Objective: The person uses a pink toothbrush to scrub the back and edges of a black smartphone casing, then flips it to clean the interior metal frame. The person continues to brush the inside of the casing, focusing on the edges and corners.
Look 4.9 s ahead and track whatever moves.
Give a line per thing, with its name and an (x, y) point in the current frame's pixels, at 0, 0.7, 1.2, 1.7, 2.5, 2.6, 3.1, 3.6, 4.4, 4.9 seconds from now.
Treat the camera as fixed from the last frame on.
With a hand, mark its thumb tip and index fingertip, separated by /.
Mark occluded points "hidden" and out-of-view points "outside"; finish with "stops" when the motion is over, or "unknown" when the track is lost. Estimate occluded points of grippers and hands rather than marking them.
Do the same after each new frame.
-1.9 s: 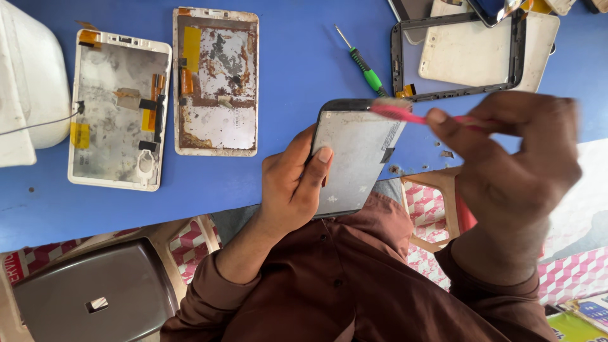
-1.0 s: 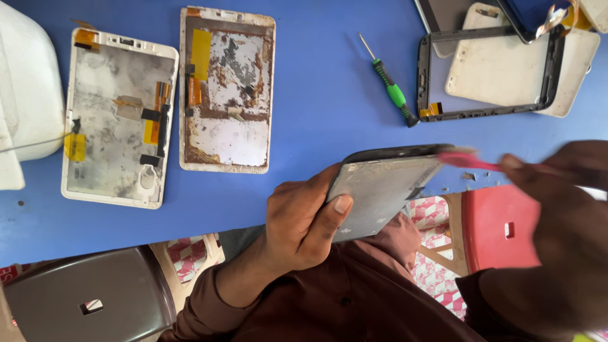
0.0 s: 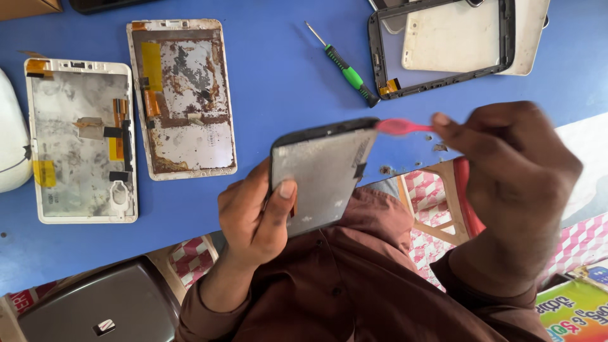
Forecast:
black-edged tablet display panel with silver back: (321, 177) (323, 178) (321, 172) (323, 181) (336, 182) (335, 184) (332, 186) (328, 180) (329, 178) (327, 175)
pink toothbrush: (447, 128) (413, 128) (455, 130) (388, 135) (400, 143) (385, 146) (386, 144) (430, 143) (443, 139) (435, 137)
left hand: (285, 180)/(293, 154) (289, 173)/(296, 147) (287, 168)/(293, 145) (295, 175)/(298, 150) (310, 180)/(311, 155) (308, 180)/(310, 153) (305, 179)/(306, 151) (302, 179)/(301, 147) (302, 173)/(302, 146) (300, 171)/(301, 144)
right hand: (450, 123)/(438, 117) (415, 120)/(399, 117) (448, 125)/(441, 129) (378, 126)/(368, 127) (391, 145)/(384, 144) (378, 146)/(367, 145) (385, 142)/(361, 142) (412, 155)/(407, 151) (453, 137)/(427, 125) (439, 138)/(426, 130)

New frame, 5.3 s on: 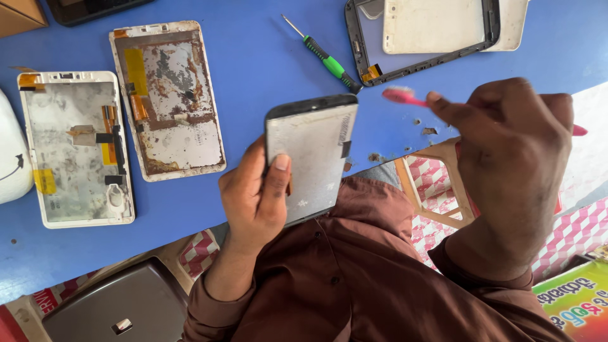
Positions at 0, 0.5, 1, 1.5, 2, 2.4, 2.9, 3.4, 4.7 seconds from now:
black-edged tablet display panel with silver back: (310, 159) (309, 162) (317, 164) (306, 156) (282, 145) (287, 158) (309, 160) (298, 153) (292, 201)
pink toothbrush: (461, 108) (410, 120) (430, 120) (483, 103) (375, 129) (365, 118) (389, 104) (369, 116) (355, 148)
left hand: (284, 154)/(287, 130) (285, 159)/(286, 134) (293, 159)/(293, 133) (276, 151)/(281, 126) (245, 155)/(246, 133) (248, 161)/(239, 129) (241, 163)/(232, 116) (260, 163)/(251, 140) (252, 164)/(257, 145)
right hand: (448, 108)/(436, 105) (413, 118)/(396, 109) (430, 120)/(413, 110) (468, 102)/(477, 81) (334, 152)/(341, 128) (330, 150)/(330, 148) (340, 126)/(343, 142) (337, 124)/(342, 138) (299, 154)/(324, 167)

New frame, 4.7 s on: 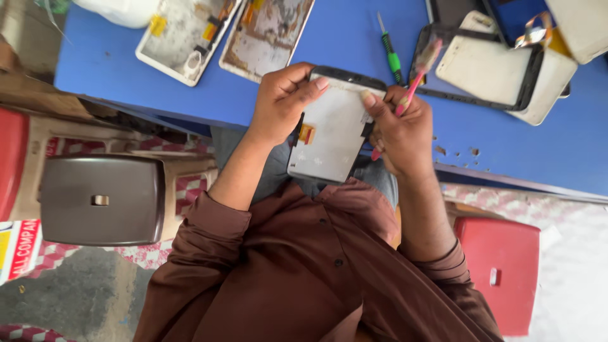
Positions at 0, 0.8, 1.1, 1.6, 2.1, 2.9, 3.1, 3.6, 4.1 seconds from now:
black-edged tablet display panel with silver back: (334, 125) (355, 138) (343, 133) (330, 124) (330, 128) (331, 126) (333, 127) (331, 124) (338, 125)
pink toothbrush: (407, 100) (432, 120) (415, 114) (399, 93) (396, 96) (410, 103) (417, 109) (417, 106) (414, 103)
left hand: (325, 79)/(333, 72) (347, 94)/(347, 90) (331, 98)/(338, 76) (315, 87)/(326, 69) (318, 93)/(328, 66) (314, 94)/(321, 72) (315, 92)/(320, 71) (312, 92)/(320, 72) (324, 90)/(329, 90)
right hand: (364, 86)/(375, 107) (382, 105)/(404, 125) (379, 97)/(391, 121) (371, 85)/(380, 107) (371, 88)/(376, 104) (381, 95)/(384, 100) (391, 102)/(394, 104) (386, 99)/(393, 100) (384, 98)/(384, 96)

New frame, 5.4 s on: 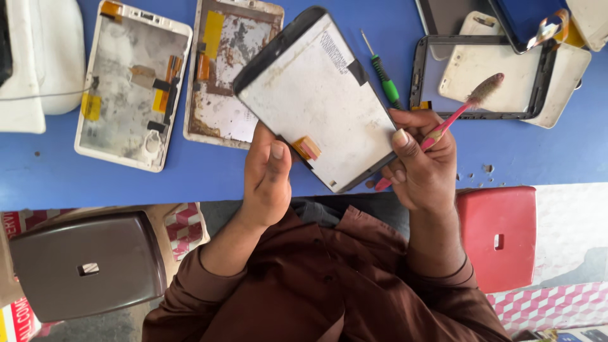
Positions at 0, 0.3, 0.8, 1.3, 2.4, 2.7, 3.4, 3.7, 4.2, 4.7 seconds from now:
black-edged tablet display panel with silver back: (318, 100) (313, 91) (263, 83) (255, 79) (281, 95) (278, 90) (287, 103) (283, 101) (258, 97) (233, 105)
pink toothbrush: (440, 130) (442, 133) (453, 151) (370, 164) (446, 123) (380, 178) (360, 184) (361, 185) (365, 169) (356, 156)
left hand: (282, 145)/(289, 98) (318, 156)/(296, 101) (277, 132)/(253, 99) (273, 130)/(238, 94) (290, 133)/(261, 102) (289, 130)/(254, 94) (288, 130)/(254, 97) (286, 131)/(248, 95) (286, 135)/(270, 130) (281, 140)/(274, 138)
right hand: (401, 129)/(397, 115) (397, 135)/(393, 119) (476, 151)/(452, 92) (375, 155)/(350, 145) (429, 127)/(405, 108) (369, 175)/(356, 170) (345, 179)/(336, 171) (342, 182)/(334, 170) (366, 169)/(340, 152) (360, 164)/(341, 139)

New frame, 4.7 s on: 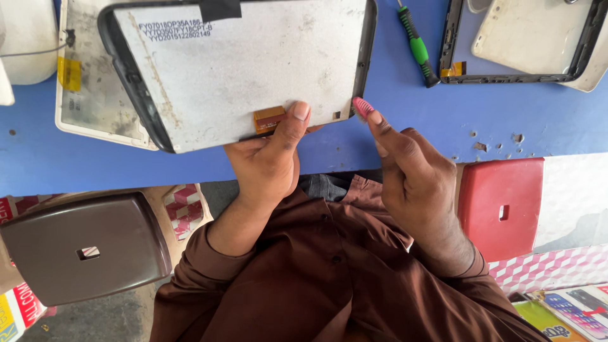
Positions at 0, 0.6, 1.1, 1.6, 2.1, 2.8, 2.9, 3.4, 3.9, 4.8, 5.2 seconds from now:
black-edged tablet display panel with silver back: (247, 72) (248, 69) (272, 60) (297, 56) (306, 64) (311, 62) (311, 65) (331, 81) (361, 94) (361, 80) (361, 80)
pink toothbrush: (385, 131) (397, 143) (415, 139) (474, 117) (479, 151) (509, 169) (464, 183) (605, 130) (508, 102) (513, 88) (509, 89)
left hand: (301, 113)/(292, 111) (302, 111)/(292, 109) (310, 115)/(294, 102) (317, 115)/(305, 111) (318, 114)/(309, 117) (328, 114)/(314, 121) (325, 116)/(312, 121) (348, 121)/(292, 54) (371, 126)/(328, 34) (370, 116)/(350, 55) (362, 121)/(339, 64)
right hand: (388, 140)/(371, 111) (398, 138)/(370, 129) (407, 140)/(378, 130) (432, 126)/(422, 113) (445, 138)/(444, 128) (465, 144)/(463, 147) (430, 177)/(430, 166) (553, 133)/(585, 105) (481, 104)/(499, 89) (495, 103)/(509, 78) (483, 98)/(505, 80)

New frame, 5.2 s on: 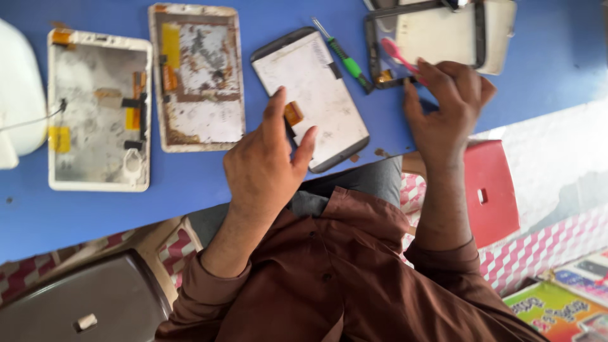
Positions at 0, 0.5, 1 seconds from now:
left hand: (314, 127)/(280, 86) (285, 120)/(270, 110) (285, 125)/(279, 122)
right hand: (410, 88)/(418, 69) (419, 87)/(426, 67) (368, 81)/(372, 67)

